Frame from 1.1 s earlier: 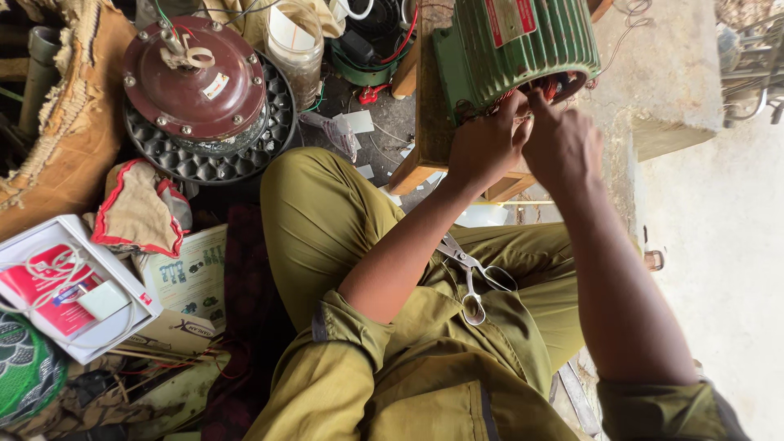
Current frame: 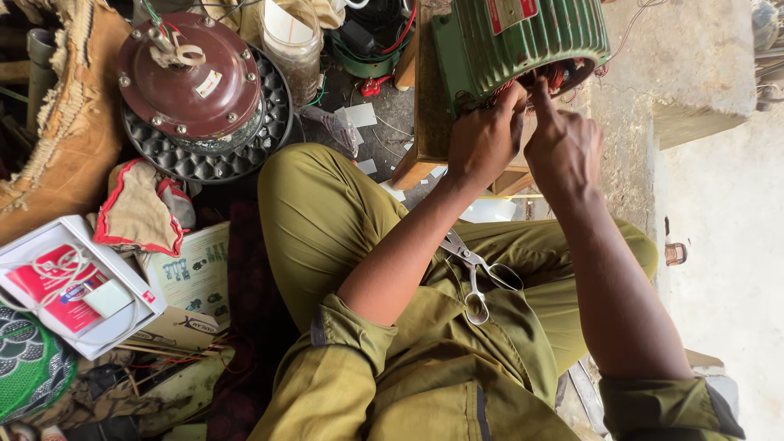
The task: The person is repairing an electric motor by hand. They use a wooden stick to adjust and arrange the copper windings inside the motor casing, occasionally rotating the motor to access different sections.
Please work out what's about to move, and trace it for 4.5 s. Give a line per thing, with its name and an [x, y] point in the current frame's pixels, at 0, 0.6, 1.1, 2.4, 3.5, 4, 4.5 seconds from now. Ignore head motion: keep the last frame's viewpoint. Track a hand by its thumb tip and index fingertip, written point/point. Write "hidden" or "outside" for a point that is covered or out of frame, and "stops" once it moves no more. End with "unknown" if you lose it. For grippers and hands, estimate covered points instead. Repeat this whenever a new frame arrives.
thin wooden stick: hidden hidden [549, 127] [549, 103] [541, 90] [545, 87] hidden
left hand: [522, 109]/[518, 103] [523, 104]/[519, 99] [536, 99]/[520, 101] [537, 89]/[516, 111] [533, 94]/[523, 94] [528, 113]/[528, 78] [521, 112]/[533, 83]
right hand: [551, 120]/[543, 74] [548, 121]/[539, 72] [571, 179]/[561, 156] [560, 134]/[554, 94] [572, 138]/[548, 98] [582, 125]/[558, 103] [569, 110]/[551, 70]

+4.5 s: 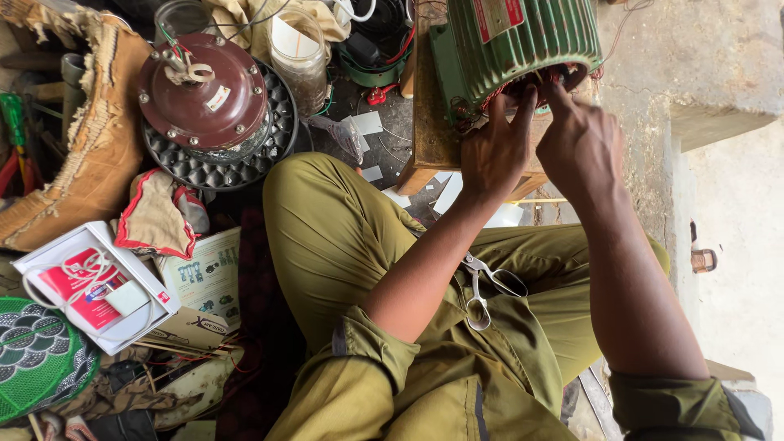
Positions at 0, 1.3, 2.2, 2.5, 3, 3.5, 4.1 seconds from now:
left hand: [520, 117]/[530, 87] [531, 117]/[528, 86] [531, 120]/[528, 87] [531, 124]/[527, 86] [530, 140]/[525, 89] [537, 128]/[529, 84] [530, 128]/[526, 92]
right hand: [569, 114]/[550, 75] [570, 127]/[550, 70] [568, 113]/[539, 75] [566, 118]/[534, 78] [563, 113]/[533, 75] [556, 119]/[542, 76] [553, 118]/[544, 78]

